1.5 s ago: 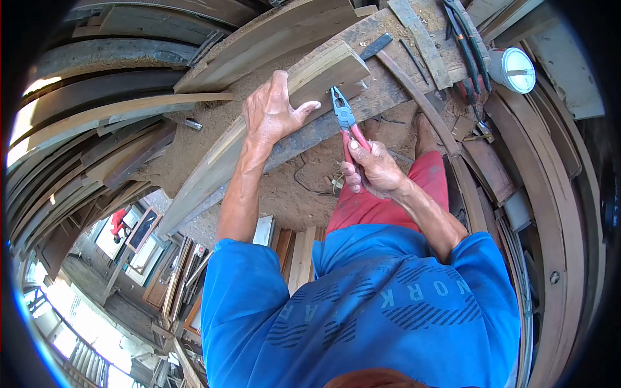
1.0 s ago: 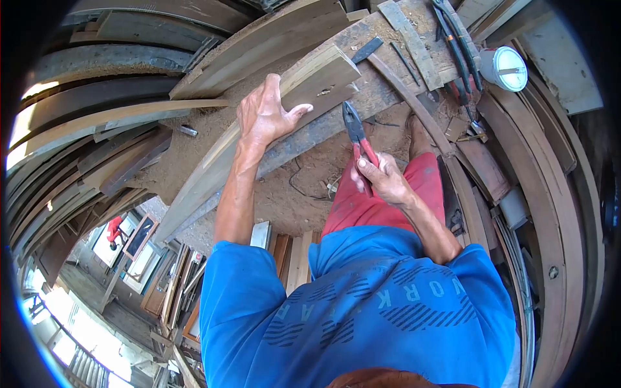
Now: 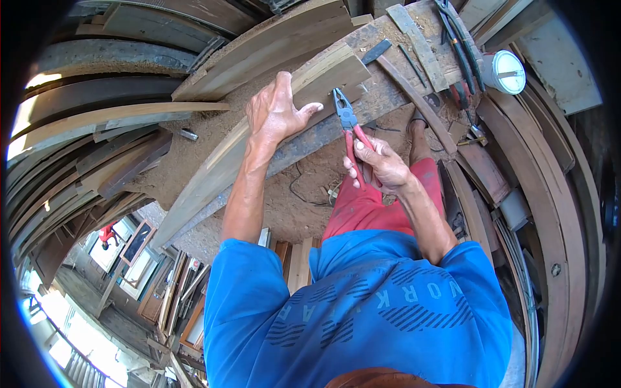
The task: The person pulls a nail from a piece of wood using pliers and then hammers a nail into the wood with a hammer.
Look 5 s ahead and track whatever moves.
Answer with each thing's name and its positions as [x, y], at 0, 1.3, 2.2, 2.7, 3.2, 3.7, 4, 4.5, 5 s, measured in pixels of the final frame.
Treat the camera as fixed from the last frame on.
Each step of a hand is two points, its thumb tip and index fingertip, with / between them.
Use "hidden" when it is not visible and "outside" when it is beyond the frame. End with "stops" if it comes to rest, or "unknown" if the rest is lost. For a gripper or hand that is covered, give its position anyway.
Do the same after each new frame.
red-handled pliers: [349, 124] [408, 46] [406, 46] [406, 46] [406, 46] [406, 46] [406, 46] [406, 46] [415, 57]
wooden-handled hammer: [402, 80] [402, 80] [415, 99] [451, 36] [400, 76] [417, 102] [450, 135] [445, 200] [359, 216]
long notched wooden plank: [246, 139] [251, 136] [295, 114] stops
left hand: [316, 106]/[288, 84] [341, 86]/[300, 63] [326, 108]/[338, 94] [332, 85]/[320, 67] [324, 75]/[321, 65] [325, 72]/[318, 62] [323, 70]/[315, 59] [329, 68]/[318, 61] [393, 48]/[420, 42]
right hand: [358, 141]/[346, 146] [416, 77]/[419, 60] [421, 123]/[425, 105] [445, 47]/[460, 47] [408, 94]/[419, 81] [422, 119]/[432, 115] [442, 152]/[441, 151] [435, 207]/[429, 203] [342, 222]/[340, 218]

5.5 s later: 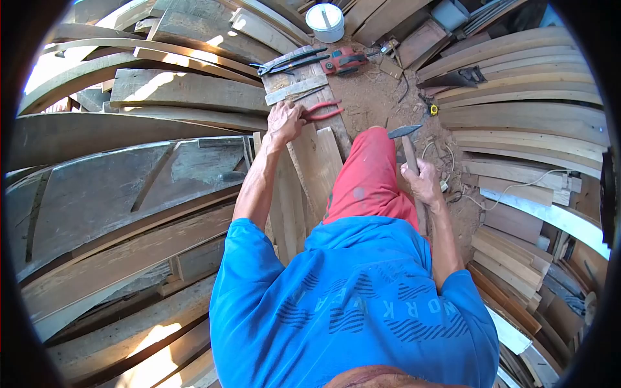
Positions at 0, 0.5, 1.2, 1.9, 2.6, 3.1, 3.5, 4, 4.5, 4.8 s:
wooden-handled hammer: [411, 158] [397, 161] [357, 116] [340, 119] [326, 110] [324, 116] [320, 97] [321, 116] [329, 70] [332, 66]
long dark nail punch: [309, 94] [312, 95] [291, 145] [303, 135] [306, 134] [308, 133] [310, 132] [309, 136] [309, 131] [310, 131]
left hand: [303, 119]/[302, 111] [299, 105]/[298, 103] [295, 145]/[294, 138] [303, 133]/[304, 134] [305, 125]/[304, 130] [307, 129]/[305, 134] [309, 128]/[307, 131] [310, 128]/[306, 132] stops
right hand: [403, 169]/[406, 172] [384, 158]/[385, 164] [347, 144]/[357, 147] [352, 140]/[343, 106] [340, 119]/[327, 96] [341, 124]/[324, 103] [333, 104]/[318, 85] [333, 115]/[320, 100] [335, 101]/[323, 83] [334, 102]/[322, 82]

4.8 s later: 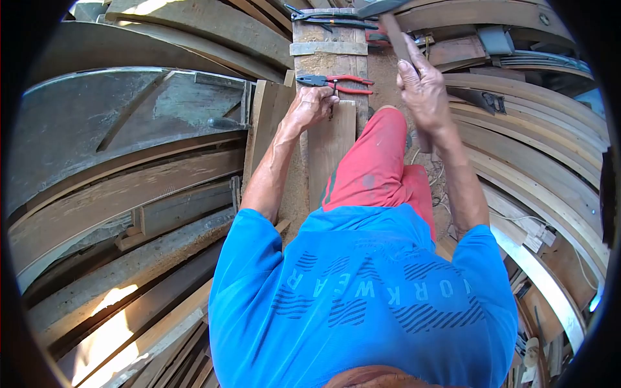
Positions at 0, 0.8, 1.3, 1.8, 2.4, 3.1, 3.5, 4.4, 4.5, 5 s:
wooden-handled hammer: [399, 44] [381, 97] [407, 96] [388, 105] [403, 98] [368, 87] [379, 73] [398, 106] [406, 102] [399, 99]
long dark nail punch: [333, 98] [338, 101] [345, 102] [343, 102] [331, 101] [332, 103] [334, 102] [340, 97] [334, 99] [330, 101]
right hand: [386, 82]/[379, 55] [389, 114]/[385, 86] [402, 120]/[403, 99] [397, 113]/[398, 88] [403, 115]/[403, 95] [385, 94]/[376, 67] [394, 90]/[384, 64] [400, 127]/[399, 104] [409, 125]/[408, 99] [402, 123]/[402, 95]

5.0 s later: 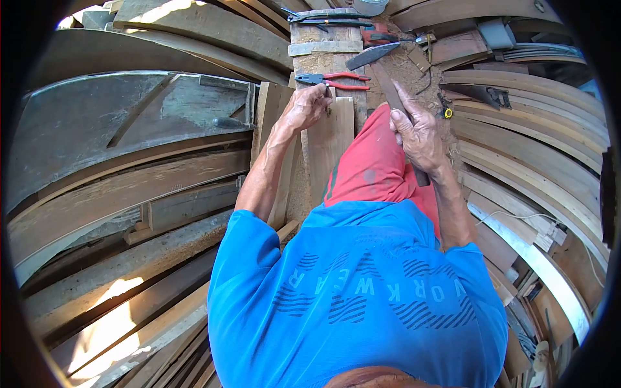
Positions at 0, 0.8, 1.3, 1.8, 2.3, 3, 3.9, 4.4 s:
wooden-handled hammer: [389, 89] [372, 75] [362, 82] [380, 98] [383, 99] [365, 85] [385, 83] [365, 98]
long dark nail punch: [327, 98] [330, 98] [327, 98] [313, 107] [316, 94] [331, 102] [309, 107] [319, 110]
left hand: [327, 99]/[322, 101] [329, 103]/[326, 105] [332, 98]/[326, 99] [309, 100]/[311, 104] [311, 84]/[314, 84] [335, 96]/[331, 99] [309, 104]/[311, 106] [324, 113]/[323, 114]
right hand: [393, 111]/[392, 85] [380, 92]/[378, 69] [371, 95]/[366, 72] [382, 115]/[380, 95] [384, 116]/[383, 94] [379, 95]/[373, 70] [389, 100]/[388, 79] [375, 120]/[368, 88]

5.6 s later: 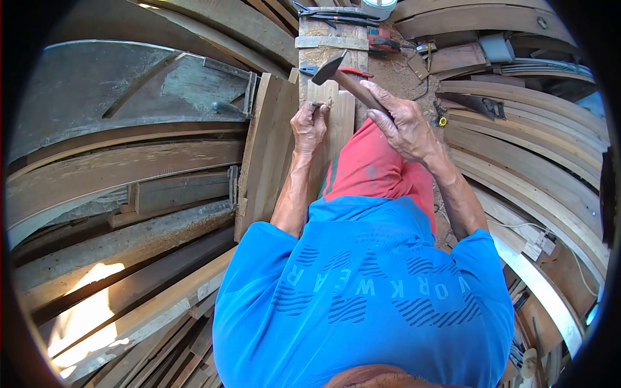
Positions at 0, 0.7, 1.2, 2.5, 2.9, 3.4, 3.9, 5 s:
red-handled pliers: [332, 73] [332, 73] [332, 73] [332, 73] [331, 73] [333, 72] [334, 74] [365, 78]
wooden-handled hammer: [361, 93] [335, 94] [370, 90] [355, 50] stops
long notched wooden plank: [322, 156] [322, 156] [322, 156] [322, 156] [322, 156] [322, 156] [318, 175] [315, 202]
long dark nail punch: [319, 105] [321, 102] [319, 108] [283, 103] [320, 109] hidden hidden [341, 78]
left hand: [323, 106]/[321, 106] [325, 104]/[323, 106] [322, 106]/[315, 110] [295, 103]/[292, 118] [335, 118]/[311, 114] [331, 113]/[309, 110] [314, 112]/[296, 107] [341, 141]/[291, 107]
right hand: [370, 113]/[365, 81] [356, 109]/[345, 89] [379, 107]/[375, 83] [369, 59]/[360, 45] [355, 84]/[352, 79] [358, 89]/[349, 78] [353, 80]/[353, 82] [403, 104]/[385, 101]

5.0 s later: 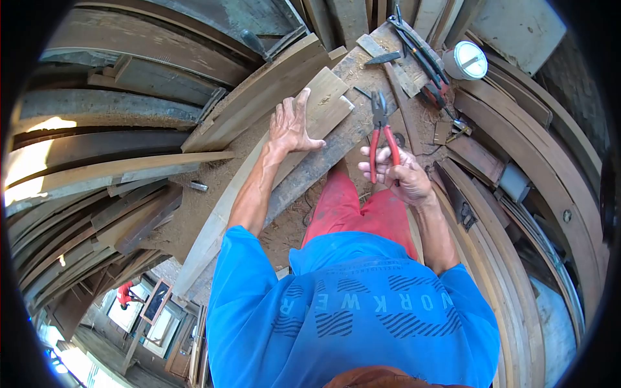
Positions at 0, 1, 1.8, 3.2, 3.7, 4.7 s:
red-handled pliers: [380, 126] [348, 140] [352, 139] [353, 141] stops
left hand: [320, 146]/[305, 87] [325, 137]/[297, 108] [323, 137]/[298, 108] stops
right hand: [389, 173]/[378, 157] [367, 173]/[349, 164] [365, 155]/[358, 159] [361, 160]/[361, 168] [364, 163]/[364, 169] [365, 165]/[364, 170]

